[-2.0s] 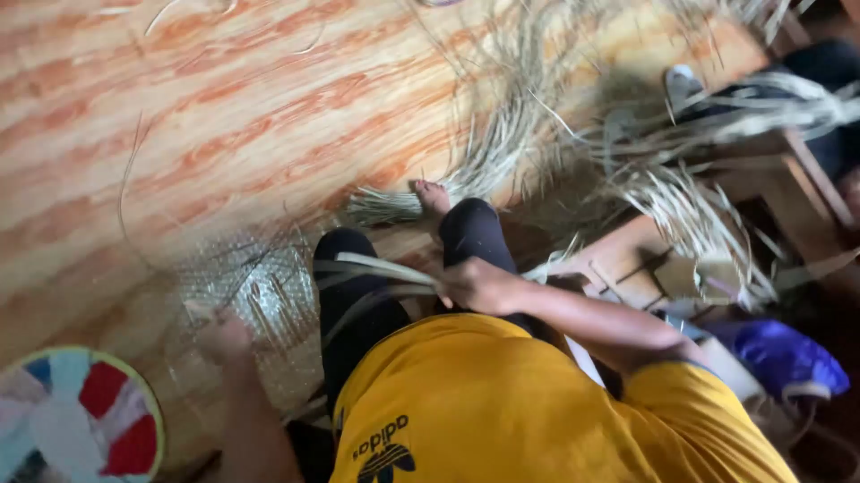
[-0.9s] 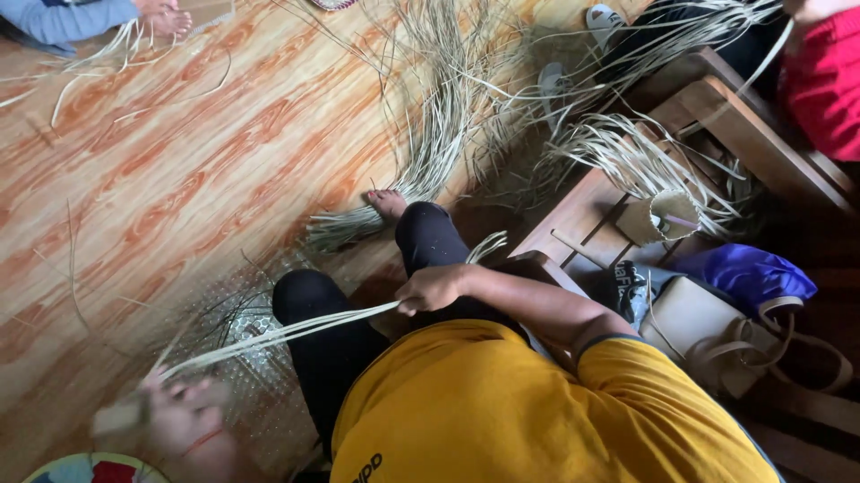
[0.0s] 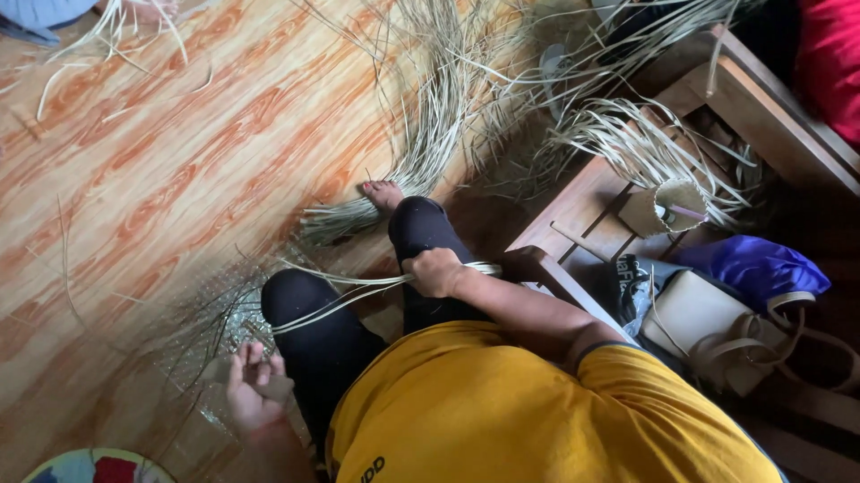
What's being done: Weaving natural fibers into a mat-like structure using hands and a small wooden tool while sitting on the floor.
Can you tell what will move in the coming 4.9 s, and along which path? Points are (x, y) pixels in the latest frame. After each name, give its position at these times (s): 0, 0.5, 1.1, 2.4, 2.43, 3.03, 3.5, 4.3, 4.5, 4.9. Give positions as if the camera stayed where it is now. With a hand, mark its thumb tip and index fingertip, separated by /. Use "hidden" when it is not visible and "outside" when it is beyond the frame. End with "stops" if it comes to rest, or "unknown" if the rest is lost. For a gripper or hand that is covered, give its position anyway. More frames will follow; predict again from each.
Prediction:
small bunch of pale fiber strips: (363, 288) (372, 297) (380, 294) (377, 301) (376, 302) (378, 302) (381, 302) (381, 301) (381, 299) (330, 285)
small flat wooden tool: (255, 343) (329, 313) (351, 310) (353, 313) (353, 313) (356, 312) (357, 311) (361, 308) (341, 302) (223, 303)
left hand: (231, 357)/(243, 345) (345, 317)/(359, 320) (374, 314)/(389, 320) (377, 316)/(389, 316) (377, 316)/(389, 316) (379, 316)/(391, 316) (380, 315)/(391, 317) (387, 312)/(391, 315) (371, 291)/(378, 287) (230, 278)/(260, 275)
right hand: (414, 280)/(413, 272) (413, 289)/(415, 284) (409, 291)/(416, 280) (412, 294)/(409, 284) (412, 295)/(410, 285) (414, 294)/(413, 284) (414, 295)/(414, 286) (406, 306)/(407, 297) (375, 321)/(384, 316) (421, 280)/(410, 287)

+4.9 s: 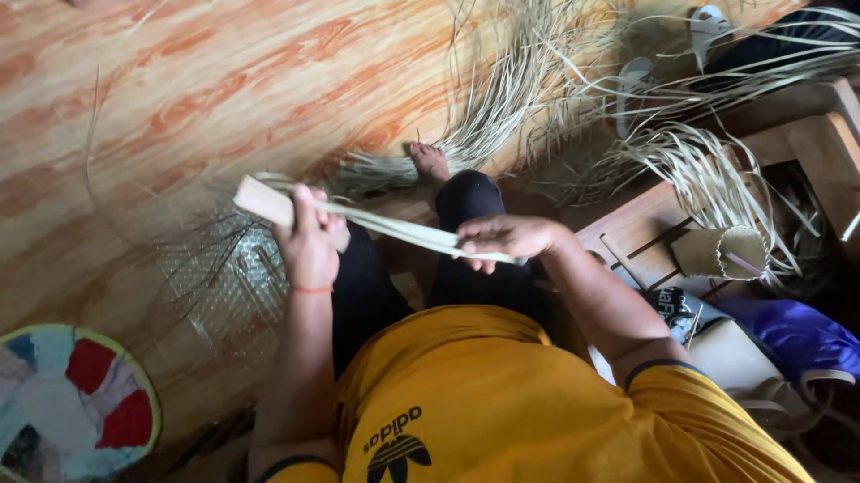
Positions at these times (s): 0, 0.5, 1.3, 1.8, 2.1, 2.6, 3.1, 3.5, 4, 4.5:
small bunch of pale fiber strips: (383, 224) (285, 175) (409, 231) (300, 228) (386, 206) (408, 240) (409, 236) (365, 245) (357, 234) (368, 231)
small flat wooden tool: (279, 209) (90, 178) (364, 203) (163, 257) (290, 257) (373, 234) (382, 236) (397, 242) (406, 243) (405, 245)
left hand: (294, 186)/(322, 193) (83, 150)/(122, 145) (384, 198)/(400, 206) (211, 250)/(208, 258) (297, 251)/(329, 253) (390, 223)/(410, 232) (405, 231)/(419, 235) (415, 236)/(425, 239) (421, 239)/(424, 247) (423, 241)/(425, 240)
right hand: (470, 248)/(455, 252) (515, 222)/(503, 228) (439, 243)/(436, 251) (465, 235)/(471, 239) (441, 233)/(437, 244) (420, 249)/(437, 268) (416, 252)/(435, 274) (417, 264)/(430, 267) (429, 257)/(432, 251) (425, 260)/(433, 258)

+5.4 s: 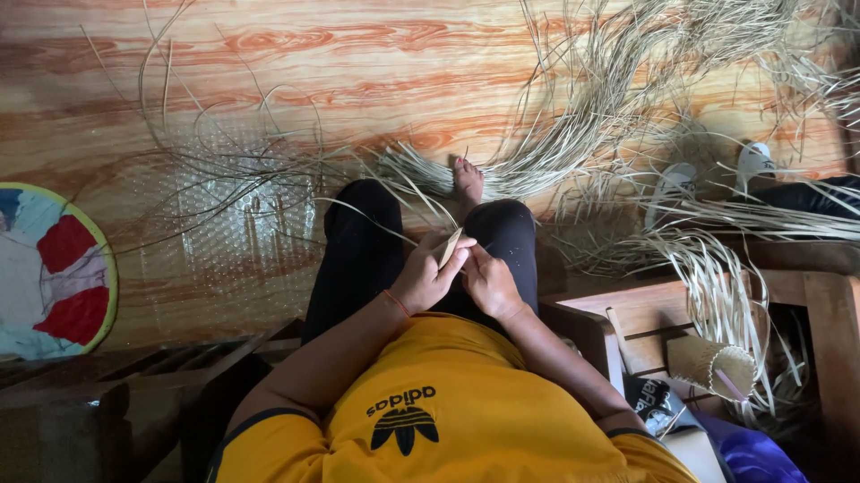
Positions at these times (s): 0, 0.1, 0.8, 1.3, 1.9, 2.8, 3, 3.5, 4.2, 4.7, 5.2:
small bunch of pale fiber strips: (437, 221) (437, 222) (435, 244) (444, 256) (450, 264) (450, 259) (445, 251) (427, 238) (464, 251) (453, 242) (432, 243)
small flat wooden tool: (449, 250) (450, 247) (463, 247) (465, 228) (471, 239) (462, 217) (452, 199) (373, 146) (469, 213) (456, 207) (402, 161)
left hand: (467, 251)/(479, 238) (466, 251)/(479, 237) (477, 251)/(462, 260) (477, 243)/(451, 259) (479, 250)/(448, 265) (463, 229)/(444, 236) (448, 213)/(432, 221) (372, 163)/(364, 175) (466, 225)/(448, 241) (450, 219)/(436, 232) (398, 183)/(389, 192)
right hand: (464, 257)/(459, 264) (468, 254)/(464, 261) (460, 271)/(461, 280) (458, 265)/(466, 278) (450, 287)/(459, 281) (448, 267)/(461, 287) (453, 273)/(460, 295) (507, 320)/(510, 342) (453, 254)/(452, 264) (451, 253)/(452, 260) (466, 274)/(467, 293)

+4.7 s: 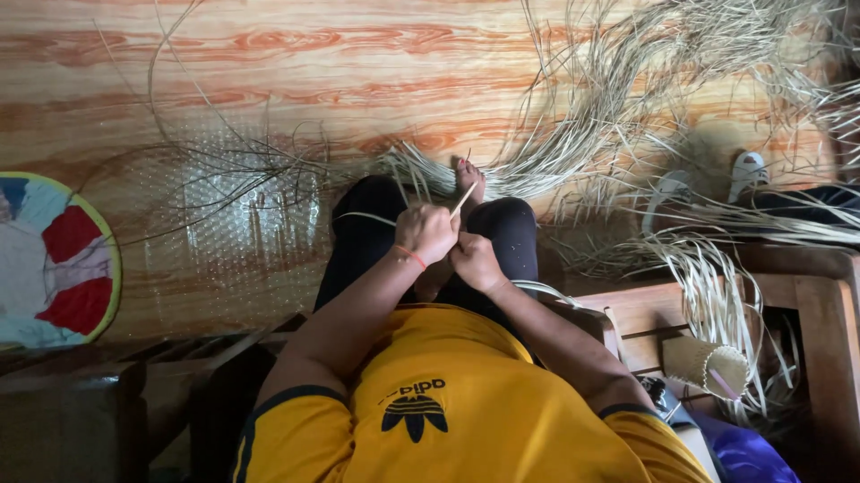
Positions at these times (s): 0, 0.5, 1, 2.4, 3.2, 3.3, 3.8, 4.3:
small bunch of pale fiber strips: (456, 237) (436, 237) (472, 252) (448, 254) (436, 259) (443, 257) (453, 239) (438, 238)
small flat wooden tool: (461, 203) (409, 156) (409, 184) (440, 207) (354, 154) (356, 154) (438, 178) (435, 169)
left hand: (454, 214)/(440, 227) (404, 177)/(394, 186) (404, 203)/(404, 217) (436, 222)/(420, 234) (350, 172)/(343, 184) (350, 173)/(346, 185) (433, 199)/(422, 210) (429, 186)/(418, 197)
right hand: (453, 248)/(454, 255) (469, 267)/(470, 286) (537, 292)/(549, 281) (436, 254)/(438, 265) (509, 315)/(503, 332) (522, 305)/(513, 315) (433, 232)/(431, 232) (437, 238)/(444, 260)

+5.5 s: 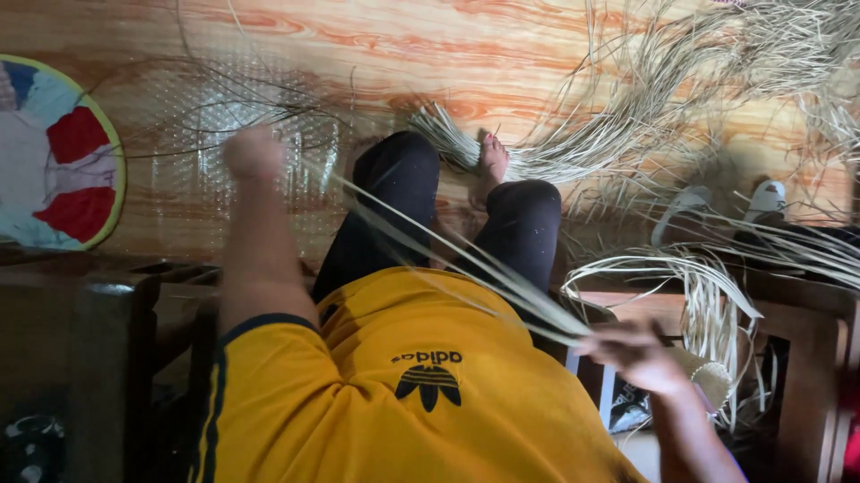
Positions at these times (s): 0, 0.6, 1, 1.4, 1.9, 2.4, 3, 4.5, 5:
small bunch of pale fiber strips: (464, 262) (505, 172) (456, 146) (358, 130) (477, 125) (483, 173) (395, 99) (494, 193) (484, 191)
small flat wooden tool: (269, 127) (486, 157) (375, 59) (402, 96) (430, 133) (452, 130) hidden (506, 159) (502, 144)
left hand: (268, 127)/(264, 143) (512, 175)/(493, 201) (399, 88)/(404, 88) (94, 3)/(95, 4) (438, 139)/(401, 106) (491, 148)/(482, 158) (284, 1)/(280, 6) (512, 174)/(481, 189) (496, 159)/(479, 166)
right hand: (581, 329)/(575, 345) (511, 183)/(497, 198) (517, 231)/(510, 240) (608, 271)/(604, 284) (499, 180)/(501, 160) (474, 196)/(469, 171) (496, 199)/(487, 208) (488, 199)/(495, 212) (487, 194)/(478, 211)

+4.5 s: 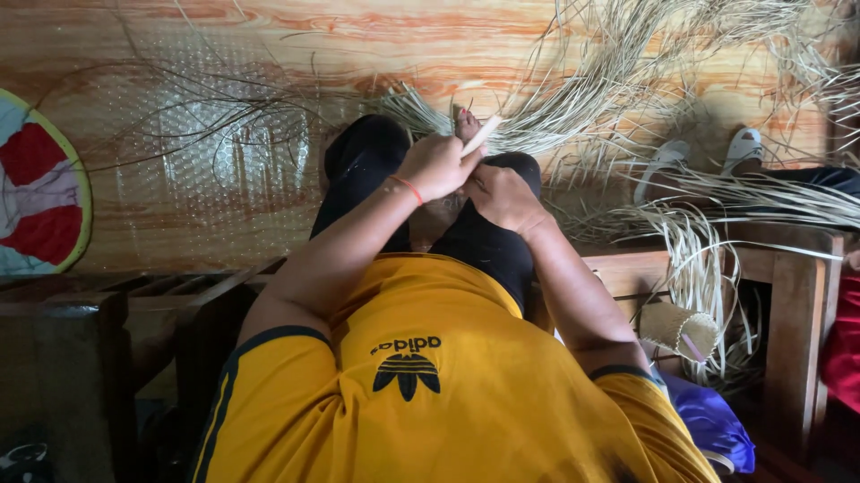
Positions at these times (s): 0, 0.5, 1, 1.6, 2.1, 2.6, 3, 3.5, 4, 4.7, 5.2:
small bunch of pale fiber strips: (470, 174) (460, 173) (434, 179) (480, 196) (472, 207) (459, 186) (449, 181) (489, 196) (457, 191) (442, 201) (461, 229)
small flat wooden tool: (478, 138) (475, 124) (386, 72) (494, 153) (479, 156) (466, 131) (387, 77) (418, 106) (452, 137) (360, 88) (443, 127)
left hand: (486, 153)/(457, 171) (470, 139)/(454, 148) (380, 92)/(373, 104) (483, 170)/(472, 181) (475, 169)/(461, 182) (457, 144)/(445, 155) (379, 93)/(372, 110) (422, 134)/(420, 149) (444, 157)/(432, 170) (356, 111)/(355, 124) (427, 142)/(419, 161)
right hand: (465, 181)/(473, 193) (463, 176)/(456, 194) (497, 242)/(495, 259) (474, 200)/(473, 200) (461, 195)/(462, 205) (459, 185)/(459, 206) (512, 236)/(511, 250) (514, 208)/(512, 179) (445, 189)/(442, 203) (501, 252)/(503, 270) (451, 196)/(456, 168)

